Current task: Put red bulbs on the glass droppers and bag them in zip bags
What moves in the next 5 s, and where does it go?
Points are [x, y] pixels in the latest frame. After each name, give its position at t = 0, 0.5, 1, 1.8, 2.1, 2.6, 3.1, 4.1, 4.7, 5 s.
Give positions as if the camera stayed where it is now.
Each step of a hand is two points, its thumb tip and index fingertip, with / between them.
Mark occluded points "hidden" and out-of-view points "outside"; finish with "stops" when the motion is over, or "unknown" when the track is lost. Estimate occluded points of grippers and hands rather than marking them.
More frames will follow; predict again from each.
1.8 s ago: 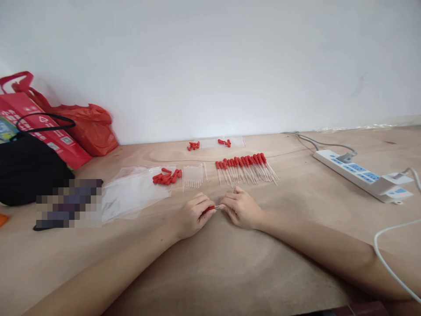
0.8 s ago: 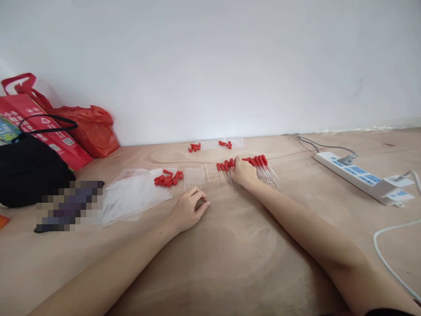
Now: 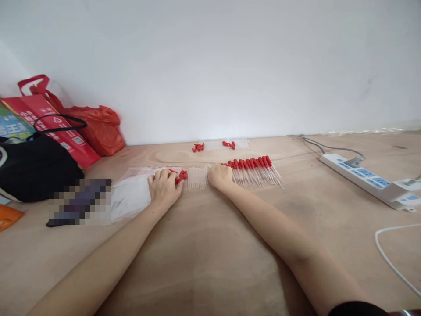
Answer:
red rubber bulb: hidden [208, 197] [215, 200] [217, 207] [215, 210] [215, 210] [254, 155] [258, 162] hidden hidden
glass dropper tube: hidden [232, 184] [233, 198] [229, 206] [228, 208] [227, 209] [260, 164] hidden hidden hidden
left hand: [182, 180]/[177, 180] [204, 197]/[204, 198] [216, 202]/[219, 203] [223, 208]/[222, 210] [223, 210]/[222, 213] [223, 211]/[222, 212] [214, 205]/[216, 194] [214, 205]/[217, 200] [181, 180]/[176, 180] [180, 181]/[175, 183]
right hand: [213, 172]/[215, 173] [237, 186]/[233, 186] [242, 201]/[235, 200] [238, 206]/[231, 205] [237, 209]/[233, 211] [232, 209]/[232, 213] [258, 166]/[257, 170] [255, 167]/[255, 166] [206, 173]/[209, 174] [206, 174]/[208, 173]

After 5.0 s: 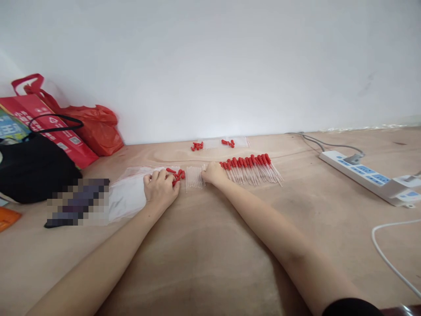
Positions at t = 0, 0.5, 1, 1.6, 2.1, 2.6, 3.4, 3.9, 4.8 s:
red rubber bulb: hidden [210, 201] [212, 200] [216, 205] [215, 209] [214, 208] [264, 163] hidden hidden
glass dropper tube: hidden [220, 176] [228, 199] [227, 203] [227, 208] [225, 207] hidden hidden hidden
left hand: [179, 180]/[173, 182] [208, 201]/[206, 201] [216, 202]/[217, 203] [220, 205]/[221, 207] [221, 211]/[221, 212] [222, 209]/[221, 210] [215, 204]/[217, 198] [199, 188]/[197, 191] [171, 172]/[171, 173]
right hand: [205, 173]/[207, 172] [225, 181]/[223, 182] [238, 202]/[232, 200] [235, 205]/[229, 204] [234, 209]/[233, 211] [228, 208]/[230, 211] [261, 167]/[259, 166] [223, 178]/[224, 179] [201, 176]/[203, 173]

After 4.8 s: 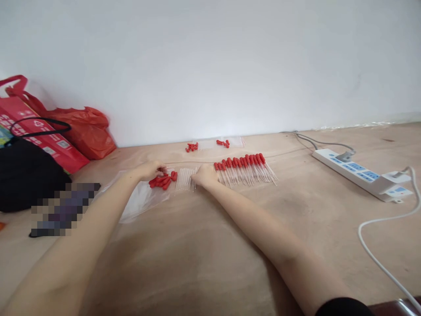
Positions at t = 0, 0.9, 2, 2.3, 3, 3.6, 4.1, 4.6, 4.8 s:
red rubber bulb: [164, 170] [207, 203] [209, 208] [209, 209] [229, 159] [230, 160] hidden hidden hidden
glass dropper tube: hidden [230, 192] [220, 206] [219, 207] [235, 166] hidden hidden hidden hidden
glass dropper tube: hidden hidden hidden hidden hidden hidden hidden [198, 174] [207, 174]
left hand: [165, 175]/[166, 176] [211, 204]/[211, 204] [214, 209]/[214, 211] [215, 210]/[215, 212] [208, 203]/[210, 198] [209, 206]/[210, 204] [186, 186]/[188, 187] [175, 170]/[172, 171] [169, 160]/[173, 157]
right hand: [196, 177]/[198, 175] [239, 198]/[232, 197] [225, 206]/[223, 209] [223, 207]/[224, 211] [238, 170]/[236, 172] [231, 166]/[232, 165] [196, 178]/[198, 178] [198, 180]/[202, 180] [211, 181]/[211, 180]

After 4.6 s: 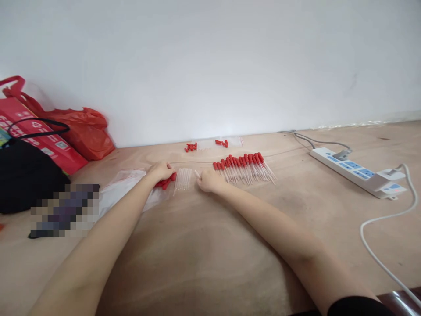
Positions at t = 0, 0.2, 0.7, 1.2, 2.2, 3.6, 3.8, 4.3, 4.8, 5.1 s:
red rubber bulb: hidden hidden [206, 201] [207, 198] [207, 207] [244, 160] hidden hidden hidden hidden
glass dropper tube: [197, 174] [206, 174] [227, 189] [220, 198] [220, 204] hidden hidden hidden hidden hidden
red rubber bulb: hidden hidden hidden hidden hidden hidden hidden hidden [183, 174] [201, 198]
left hand: [174, 171]/[171, 171] [168, 161]/[172, 157] [209, 205]/[209, 203] [211, 200]/[213, 200] [214, 207]/[215, 209] [209, 204]/[211, 200] [205, 200]/[206, 198] [174, 178]/[170, 182] [178, 179]/[177, 179] [195, 202]/[195, 202]
right hand: [197, 180]/[201, 180] [210, 181]/[210, 180] [236, 194]/[228, 192] [229, 200]/[224, 200] [227, 205]/[225, 208] [242, 164]/[243, 164] [219, 174]/[220, 174] [189, 177]/[194, 179] [188, 176]/[194, 176] [216, 175]/[216, 178]

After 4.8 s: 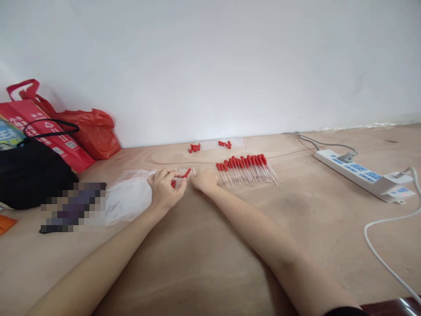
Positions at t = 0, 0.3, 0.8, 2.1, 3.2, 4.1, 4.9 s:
red rubber bulb: [187, 174] [204, 198] [208, 202] [211, 209] [232, 162] hidden hidden
glass dropper tube: hidden [216, 169] [226, 192] [222, 207] hidden hidden hidden
left hand: [183, 178]/[181, 178] [198, 201]/[199, 201] [212, 202]/[214, 203] [216, 210]/[218, 211] [209, 204]/[209, 207] [169, 176]/[163, 176] [171, 175]/[170, 176]
right hand: [192, 175]/[197, 176] [219, 175]/[220, 178] [235, 196]/[229, 195] [230, 207]/[228, 210] [231, 166]/[231, 164] [190, 178]/[195, 177] [221, 190]/[221, 192]

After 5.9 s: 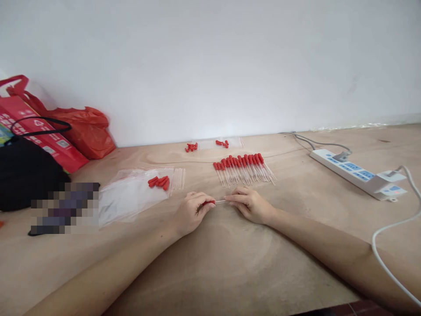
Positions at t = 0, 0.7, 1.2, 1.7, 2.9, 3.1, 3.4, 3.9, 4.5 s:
red rubber bulb: [210, 202] [208, 210] [207, 204] [222, 161] hidden hidden hidden hidden hidden
glass dropper tube: [221, 201] [220, 208] [217, 204] [225, 169] hidden hidden hidden hidden hidden
red rubber bulb: hidden hidden hidden hidden hidden [173, 170] [184, 173] [203, 199] [206, 195]
glass dropper tube: hidden hidden hidden hidden hidden hidden hidden [230, 184] [221, 195]
left hand: [214, 203]/[215, 206] [216, 210]/[214, 212] [215, 207]/[213, 207] [207, 203]/[211, 196] [162, 177]/[158, 182] [171, 173]/[168, 174] [182, 177]/[180, 177] [202, 199]/[207, 198] [207, 198]/[210, 197]
right hand: [232, 203]/[223, 201] [227, 207]/[224, 210] [220, 208]/[222, 209] [226, 172]/[226, 168] [182, 178]/[187, 179] [185, 177]/[190, 180] [183, 178]/[189, 184] [238, 190]/[232, 188] [231, 199]/[227, 199]

